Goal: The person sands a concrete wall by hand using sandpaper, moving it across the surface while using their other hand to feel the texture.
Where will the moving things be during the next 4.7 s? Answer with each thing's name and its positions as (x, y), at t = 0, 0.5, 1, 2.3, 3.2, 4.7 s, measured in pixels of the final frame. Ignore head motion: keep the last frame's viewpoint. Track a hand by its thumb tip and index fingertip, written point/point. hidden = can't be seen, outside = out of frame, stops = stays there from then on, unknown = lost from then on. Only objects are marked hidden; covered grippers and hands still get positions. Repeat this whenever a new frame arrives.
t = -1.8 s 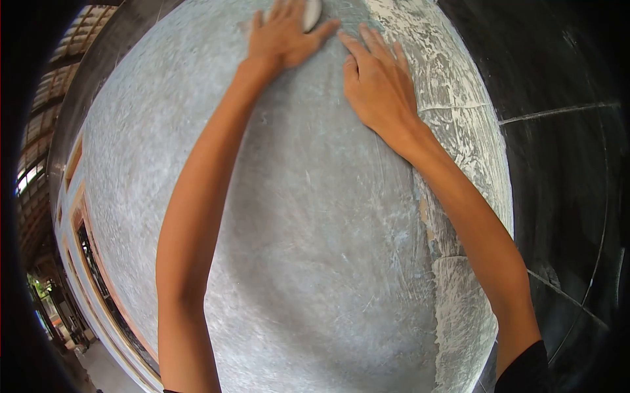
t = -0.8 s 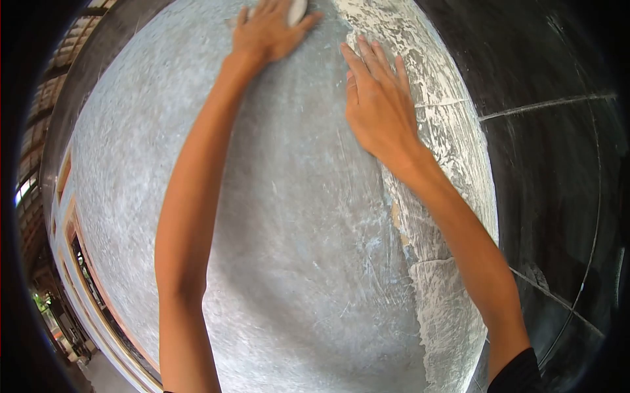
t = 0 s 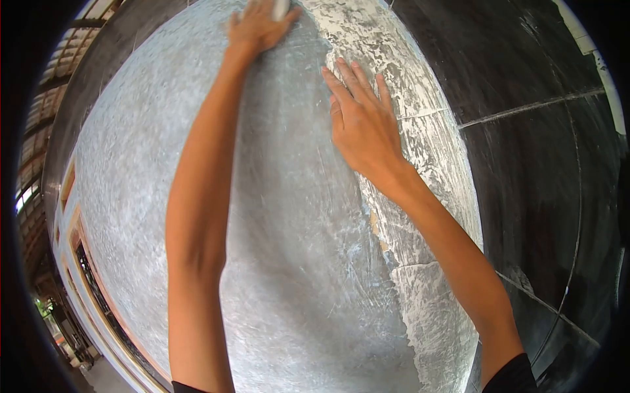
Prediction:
sheet of sandpaper: (271, 10) (302, 2) (220, 21) hidden (174, 49) (176, 80)
left hand: (295, 9)/outside (335, 0)/outside (241, 10)/(211, 5) unknown
right hand: (334, 101)/(331, 70) (335, 108)/(333, 75) (335, 107)/(331, 78) (326, 113)/(330, 78) (324, 116)/(328, 80) (296, 142)/(303, 100)

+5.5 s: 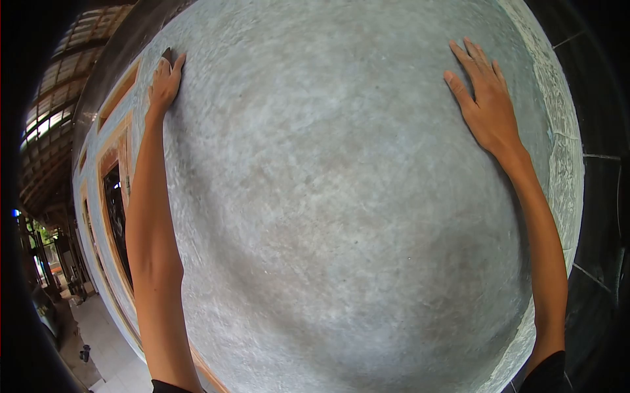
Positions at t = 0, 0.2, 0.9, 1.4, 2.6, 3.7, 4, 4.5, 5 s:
sheet of sandpaper: (165, 64) (207, 27) outside (297, 133) (265, 371) outside outside outside outside
left hand: (183, 58)/(166, 55) (235, 19)/(204, 17) outside (340, 152)/(310, 94) (279, 370)/(252, 357) outside outside outside outside
right hand: (447, 78)/(456, 45) (450, 79)/(456, 48) (489, 73)/(486, 47) (494, 137)/(495, 105) (457, 340)/(466, 316) (452, 351)/(457, 330) (455, 351)/(457, 331) (430, 362)/(440, 340) (407, 371)/(422, 352)

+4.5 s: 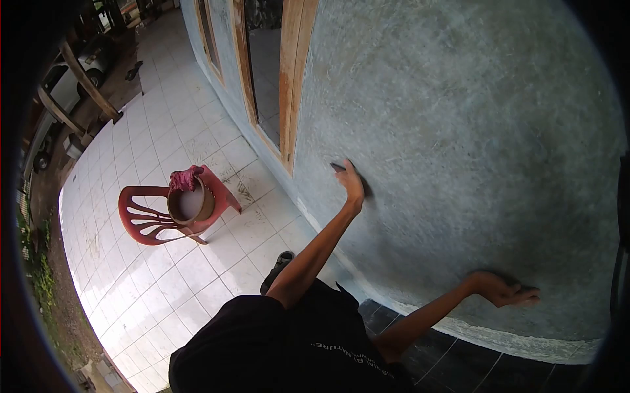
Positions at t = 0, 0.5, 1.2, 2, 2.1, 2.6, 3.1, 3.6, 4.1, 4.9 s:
sheet of sandpaper: (339, 169) (343, 161) (380, 61) (457, 139) (463, 180) (422, 84) (451, 148) (516, 165) (510, 190) (552, 110)
left hand: (344, 157)/(329, 161) (350, 153)/(334, 158) (428, 78)/(378, 39) (473, 167)/(482, 120) (469, 195)/(494, 165) (453, 119)/(444, 67) (454, 174)/(479, 144) (523, 196)/(539, 152) (506, 208)/(537, 188) (556, 142)/(569, 85)
right hand: (520, 293)/(538, 286) (507, 278)/(527, 277) unknown

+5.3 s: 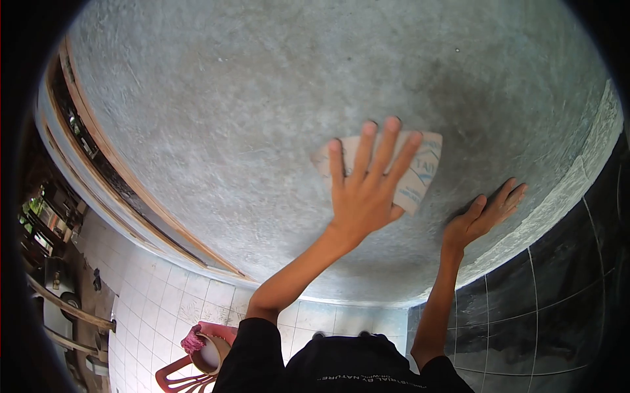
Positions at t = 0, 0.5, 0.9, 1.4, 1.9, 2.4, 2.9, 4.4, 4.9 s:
sheet of sandpaper: (386, 165) (186, 141) (221, 195) (185, 186) (112, 120) (124, 113) (126, 93) (121, 93) (183, 168)
left hand: (403, 175)/(403, 128) (221, 133)/(171, 115) (243, 188)/(206, 170) (203, 176)/(172, 161) (129, 116)/(107, 98) (147, 111)/(116, 89) (153, 88)/(121, 66) (145, 80)/(111, 74) (204, 160)/(168, 146)

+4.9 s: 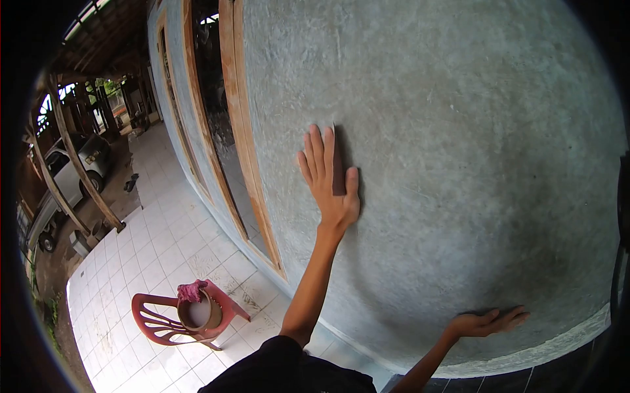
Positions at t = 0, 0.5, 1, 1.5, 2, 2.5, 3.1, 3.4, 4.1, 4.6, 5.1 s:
sheet of sandpaper: (333, 162) (312, 195) (332, 226) (347, 225) (311, 151) (298, 150) (326, 190) (347, 199) (400, 247) (400, 165) (422, 134)
left hand: (358, 168)/(327, 132) (327, 192)/(300, 166) (346, 220)/(318, 193) (365, 221)/(335, 192) (333, 156)/(302, 128) (318, 156)/(293, 128) (347, 195)/(321, 163) (369, 204)/(340, 172) (418, 252)/(409, 218) (432, 191)/(417, 141) (453, 170)/(441, 114)

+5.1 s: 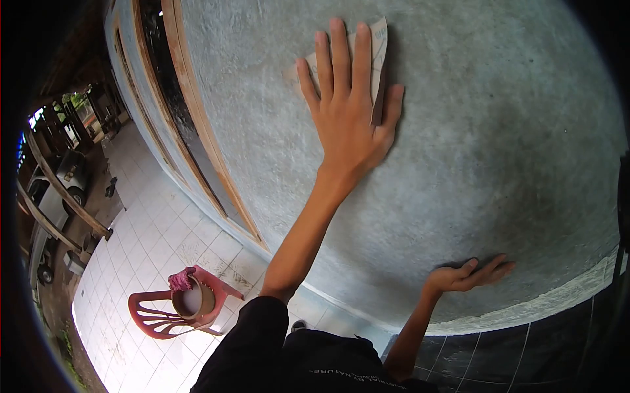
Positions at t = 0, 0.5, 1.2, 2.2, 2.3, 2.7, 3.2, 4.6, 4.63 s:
sheet of sandpaper: (350, 67) (367, 189) (371, 201) (466, 250) (458, 260) (513, 228) (525, 263) (523, 294) (513, 298)
left hand: (396, 102)/(366, 42) (392, 201)/(371, 164) (396, 207)/(373, 173) (475, 252)/(490, 228) (467, 261)/(484, 242) (519, 235)/(543, 207) (497, 280)/(523, 254) unknown

